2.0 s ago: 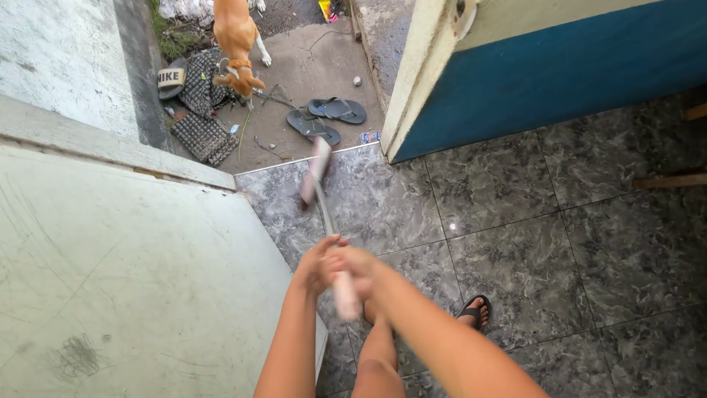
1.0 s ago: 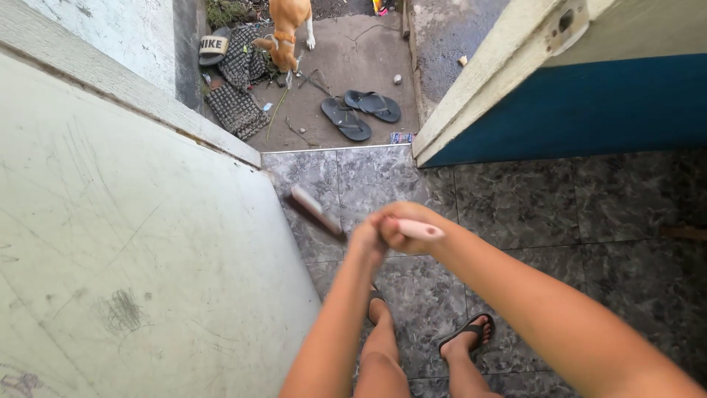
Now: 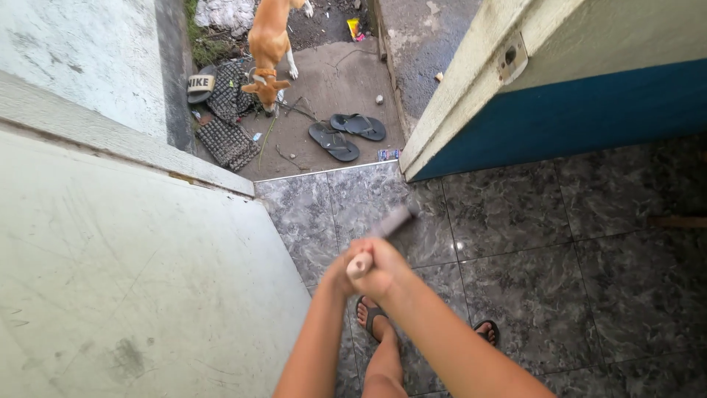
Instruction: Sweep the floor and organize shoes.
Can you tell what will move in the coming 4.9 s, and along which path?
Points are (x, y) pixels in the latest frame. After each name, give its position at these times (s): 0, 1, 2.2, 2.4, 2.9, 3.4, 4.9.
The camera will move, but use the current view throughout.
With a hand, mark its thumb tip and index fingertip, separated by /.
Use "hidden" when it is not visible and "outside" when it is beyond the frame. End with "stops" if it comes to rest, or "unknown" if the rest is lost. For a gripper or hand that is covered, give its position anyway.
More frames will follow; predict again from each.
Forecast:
broom with pink grip: (376, 238) outside outside outside outside (698, 218) outside
pale green door with metal knob: (133, 260) (133, 260) (266, 210) (292, 173) (285, 84) outside (248, 116)
left hand: (367, 247)/(373, 248) (340, 383)/(339, 375) (370, 397)/(350, 363) (408, 330)/(372, 310) (471, 207)/(451, 183) (499, 124)/(490, 93) (412, 341)/(398, 334)
right hand: (356, 247)/(364, 245) (487, 341)/(500, 355) (591, 302)/(604, 314) (622, 270)/(644, 279) (693, 227)/outside (684, 159)/(703, 167) outside

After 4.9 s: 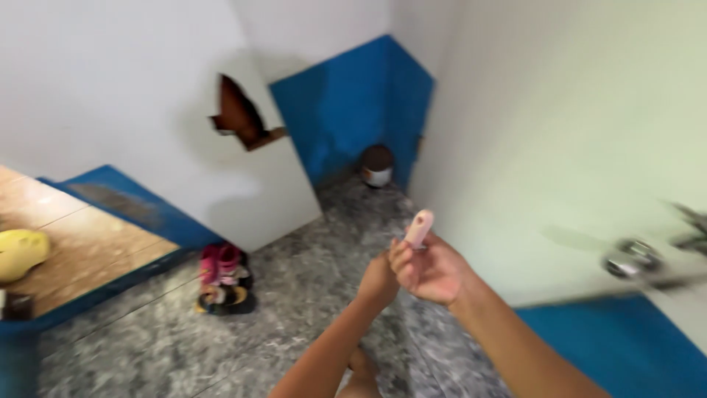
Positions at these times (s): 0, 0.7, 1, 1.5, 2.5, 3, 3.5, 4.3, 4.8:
broom with pink grip: (407, 256) (342, 191) (348, 180) (336, 154) (333, 151) (334, 153) (355, 163) stops
left hand: (403, 258)/(407, 245) (323, 174)/(318, 167) (323, 168)/(320, 169) (308, 163)/(303, 166) (292, 174)/(289, 178) (291, 179)/(288, 183) (277, 234)/(269, 238) (170, 337)/(156, 340) (84, 324)/(71, 327)
right hand: (411, 227)/(403, 240) (304, 137)/(310, 141) (314, 121)/(321, 126) (313, 111)/(314, 105) (292, 107)/(293, 99) (309, 130)/(313, 120) (295, 229)/(299, 226) (206, 315)/(216, 315) (108, 278)/(121, 275)

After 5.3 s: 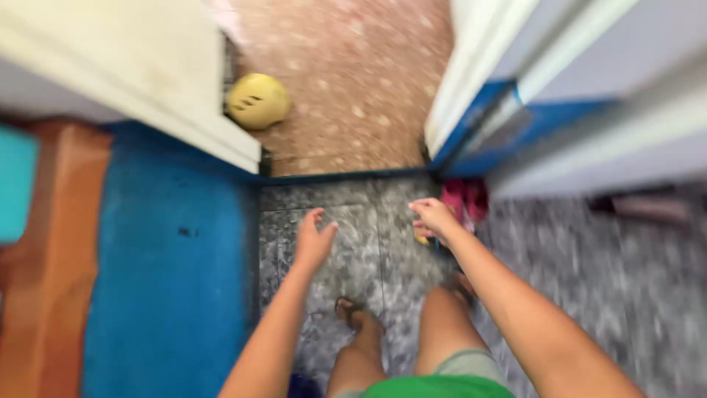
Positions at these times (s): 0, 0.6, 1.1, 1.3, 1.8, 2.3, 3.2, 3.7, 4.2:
pink clog with charms: (453, 197) (453, 197) (453, 197) (453, 197) (476, 220) (441, 162) (426, 151) stops
pink clog with charms: (476, 199) (476, 199) (476, 199) (476, 199) (504, 220) (466, 177) (459, 174) stops
bunch of pink sneaker, black shoe and pink cloth: (470, 244) (470, 244) (470, 244) (470, 244) (470, 244) (470, 244) (470, 244) (517, 240) (511, 234)
left hand: (336, 229)/(321, 214) (398, 225)/(390, 205) (455, 218)/(441, 205) (470, 211)/(460, 212) (478, 212)/(472, 219) (440, 152)/(434, 158) (495, 248)/(516, 232) (501, 258)/(525, 246) (501, 248)/(518, 240)
right hand: (410, 207)/(413, 207) (461, 244)/(476, 248) (508, 237)/(514, 253) (513, 225)/(519, 237) (506, 235)/(505, 233) (463, 183)/(464, 183) (531, 227)/(547, 229) (527, 239)/(533, 234) (537, 238)/(540, 235)

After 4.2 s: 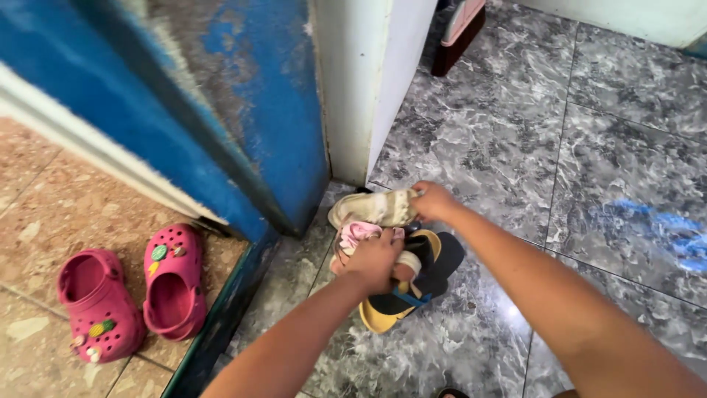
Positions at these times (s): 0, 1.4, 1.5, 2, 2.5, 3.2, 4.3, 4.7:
cream strapped sandal: (373, 209) (169, 178) (172, 181) (181, 181) stops
bunch of pink sneaker, black shoe and pink cloth: (376, 254) (127, 243) (128, 240) (133, 226) (104, 242) (128, 242) stops
bunch of yellow and blue-strapped flip-flops: (398, 298) (398, 298) (398, 298) (398, 298) (398, 298) (400, 313) outside (134, 283)
left hand: (392, 284)/(396, 243) (142, 266)/(141, 229) (138, 259)/(143, 232) (149, 252)/(149, 218) (181, 237)/(171, 226) (334, 346)/(336, 306) outside (18, 238)/outside
right hand: (410, 201)/(409, 193) (217, 207)/(215, 210) (216, 205)/(217, 207) (253, 234)/(261, 236) (401, 250)/(404, 237) (407, 340)/(375, 287) (223, 266)/(245, 257) (351, 215)/(364, 213)

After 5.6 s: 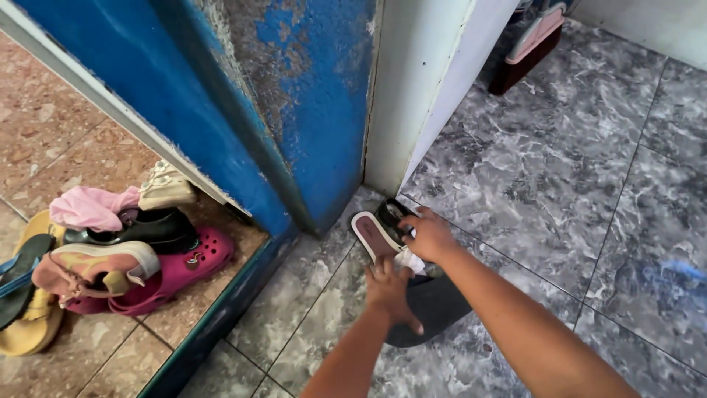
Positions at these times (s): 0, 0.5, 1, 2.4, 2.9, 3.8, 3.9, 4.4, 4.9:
black flat shoe with strap: (403, 224) (416, 220) (466, 194) (71, 326) outside (82, 151) stops
bunch of white slide and dark flip-flop: (411, 279) (420, 274) (413, 269) outside outside outside outside hidden hidden
left hand: (419, 331)/(408, 272) (425, 317)/(413, 270) (426, 309)/(413, 251) outside outside (107, 155)/(105, 132) (84, 166)/(83, 140) outside unknown
right hand: (403, 239)/(400, 224) (411, 236)/(416, 226) (469, 195)/(463, 192) (139, 267)/(123, 269) (22, 260)/(16, 239) (83, 187)/(113, 157) (67, 197)/(99, 165) outside unknown

